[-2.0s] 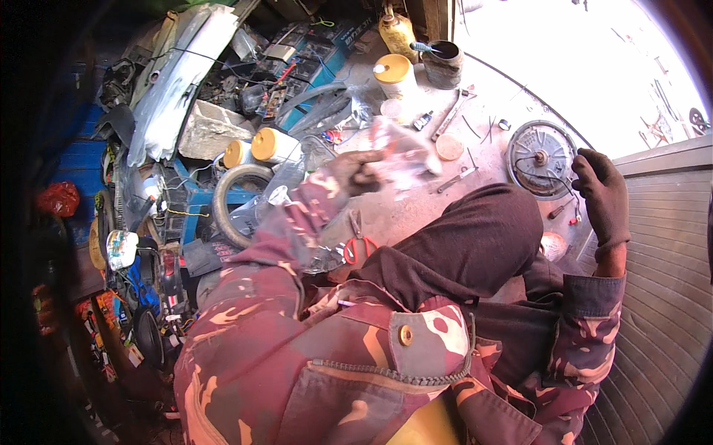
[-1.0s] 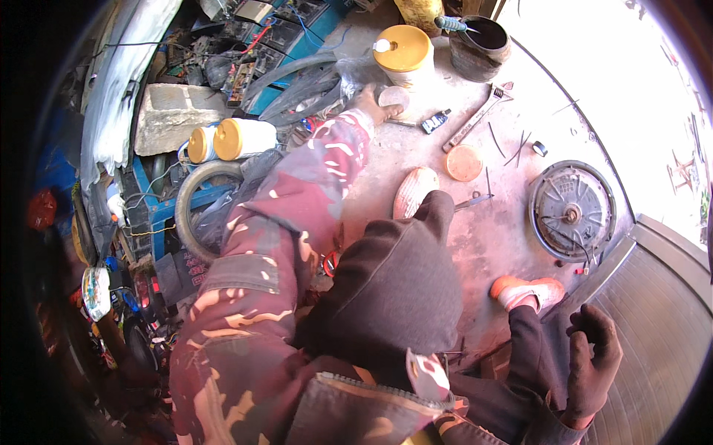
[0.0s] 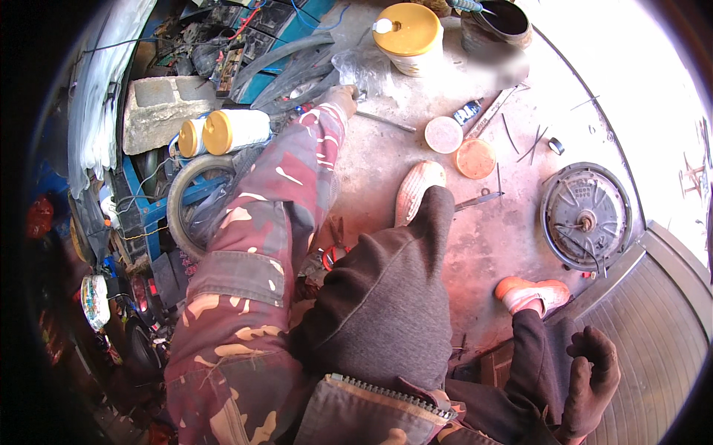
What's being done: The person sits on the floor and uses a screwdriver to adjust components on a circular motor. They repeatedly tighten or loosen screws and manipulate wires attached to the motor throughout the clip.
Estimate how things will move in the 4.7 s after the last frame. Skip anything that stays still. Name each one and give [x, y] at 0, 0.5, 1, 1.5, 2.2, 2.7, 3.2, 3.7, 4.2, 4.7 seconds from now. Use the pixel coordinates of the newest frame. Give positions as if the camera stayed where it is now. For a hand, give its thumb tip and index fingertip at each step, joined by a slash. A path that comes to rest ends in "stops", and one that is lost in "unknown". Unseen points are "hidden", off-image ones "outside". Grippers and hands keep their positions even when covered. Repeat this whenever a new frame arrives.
crumpled clear plastic bag: [365, 73] [375, 95] [368, 95] [346, 95] [327, 100] [315, 112] [357, 128] [385, 127] stops
white bucket with yellow lid: [410, 38] [410, 38] [410, 38] [410, 38] [410, 38] [410, 38] [410, 38] [422, 33] [384, 30] [352, 11]
left hand: [357, 106]/[353, 95] [350, 111]/[350, 105] [358, 119]/[365, 93] [323, 89]/[329, 84] [305, 108]/[305, 101] [302, 124]/[301, 116] [339, 100]/[336, 84] [436, 52]/outside [390, 25]/outside [425, 26]/outside
right hand: [579, 358]/[589, 331] [577, 363]/[587, 336] [574, 365]/[584, 335] [575, 361]/[578, 339] [573, 364]/[577, 341] [572, 362]/[578, 339] [574, 371]/[581, 339] [570, 369]/[577, 340] [571, 360]/[577, 337] [569, 368]/[578, 336]

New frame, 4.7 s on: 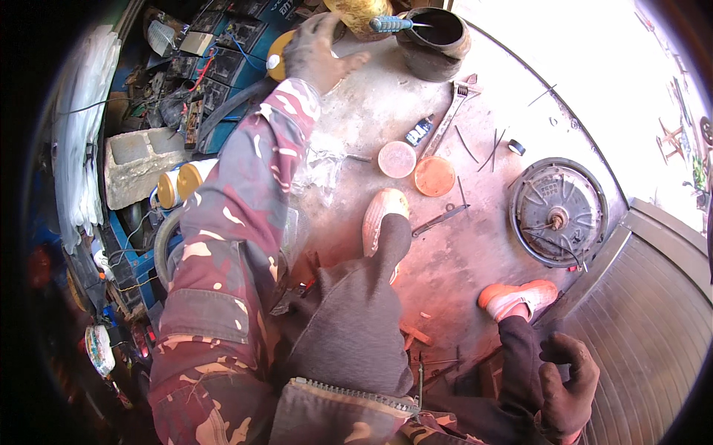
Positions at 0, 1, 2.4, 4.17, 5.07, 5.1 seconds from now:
small translucent tub with pale lid: [397, 159] [397, 159] [397, 159] [397, 159] [360, 145] [355, 143]
white bucket with yellow lid: [283, 58] [297, 59] stops
blue-handled screwdriver: [394, 23] [364, 28] [394, 132] [316, 188] stops
dark grimy open jar: [435, 43] [435, 43] [435, 43] [365, 84] [348, 86] [348, 86]
left hand: [362, 54]/[336, 12] [381, 32]/[380, 21] [387, 128]/[411, 121] [357, 92]/[365, 44] [366, 161]/[362, 124] [359, 158]/[352, 121]
right hand: [550, 374]/[556, 341] [556, 371]/[562, 340] [540, 386]/[549, 355] [539, 383]/[552, 350] [532, 391]/[544, 361] [532, 392]/[544, 361]

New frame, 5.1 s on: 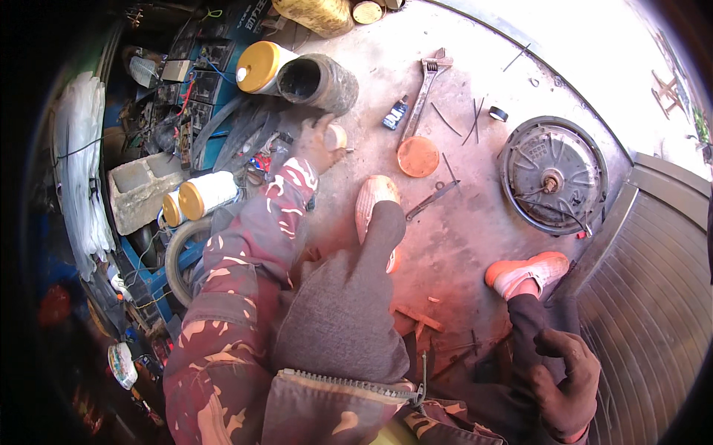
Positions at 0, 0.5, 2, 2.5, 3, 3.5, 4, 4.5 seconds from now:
small translucent tub with pale lid: [334, 137] [311, 135] stops
round orange tub: [418, 157] [421, 158] [347, 155] stops
adjustable wrench: [422, 96] [422, 96] [411, 94] [363, 145] [337, 154] [349, 148] [393, 111] [375, 126]
thin metal hex key: hidden hidden hidden hidden hidden hidden [601, 220] [580, 205]
left hand: [343, 151]/[331, 117] [410, 175]/[421, 137] [396, 129]/[390, 101] [341, 176]/[336, 150] [297, 165]/[289, 144] [347, 150]/[341, 144] [392, 119]/[397, 103] [382, 113]/[390, 107]
right hand: [536, 374]/[546, 338] [536, 373]/[546, 336] [544, 364]/[546, 329] [541, 369]/[545, 337] [528, 386]/[545, 354] [526, 391]/[542, 361] [609, 224]/[603, 215] [596, 170]/[601, 166]

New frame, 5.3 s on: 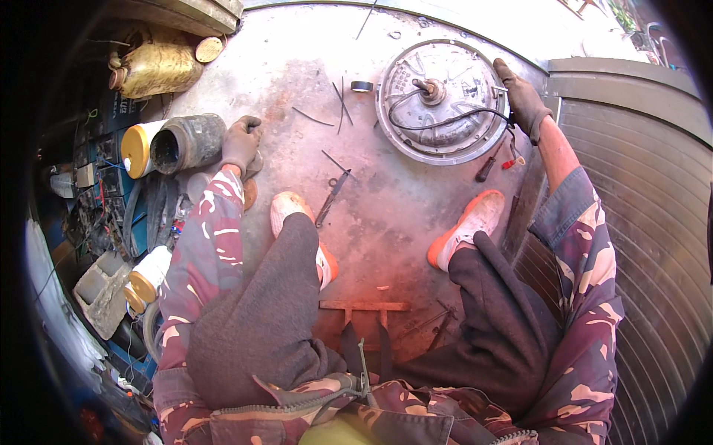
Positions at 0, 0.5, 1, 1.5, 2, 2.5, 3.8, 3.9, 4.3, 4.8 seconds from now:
round metal hub motor with cable: [443, 101] [441, 99] [445, 85] [436, 91] stops
left hand: [258, 128]/[257, 124] [316, 141]/[319, 132] [334, 150]/[339, 140] [376, 127]/[375, 118] [391, 119]/[386, 112] [393, 119]/[390, 113] [395, 122]/[388, 123] [394, 122]/[388, 122] [395, 127]/[395, 126] [398, 135]/[392, 128]
right hand: [499, 56]/[490, 72] [494, 56]/[490, 78] [505, 67]/[505, 93] [492, 88]/[489, 114] [489, 82]/[488, 105] stops

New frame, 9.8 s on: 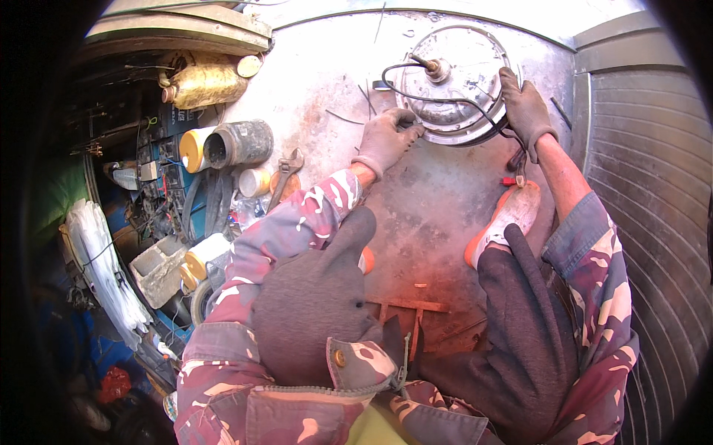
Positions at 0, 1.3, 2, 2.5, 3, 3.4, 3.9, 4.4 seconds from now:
thin metal hex key: hidden [486, 96] [488, 93] [486, 92] [466, 92] [445, 120] stops
left hand: [419, 125]/[412, 120] [485, 85]/[473, 105] [481, 87]/[484, 114] [481, 78]/[476, 102] [457, 81]/[441, 112] [431, 119]/[421, 145] [427, 108]/[424, 131] [432, 106]/[424, 133]
right hand: [500, 69]/[515, 94] [490, 69]/[505, 89] stops

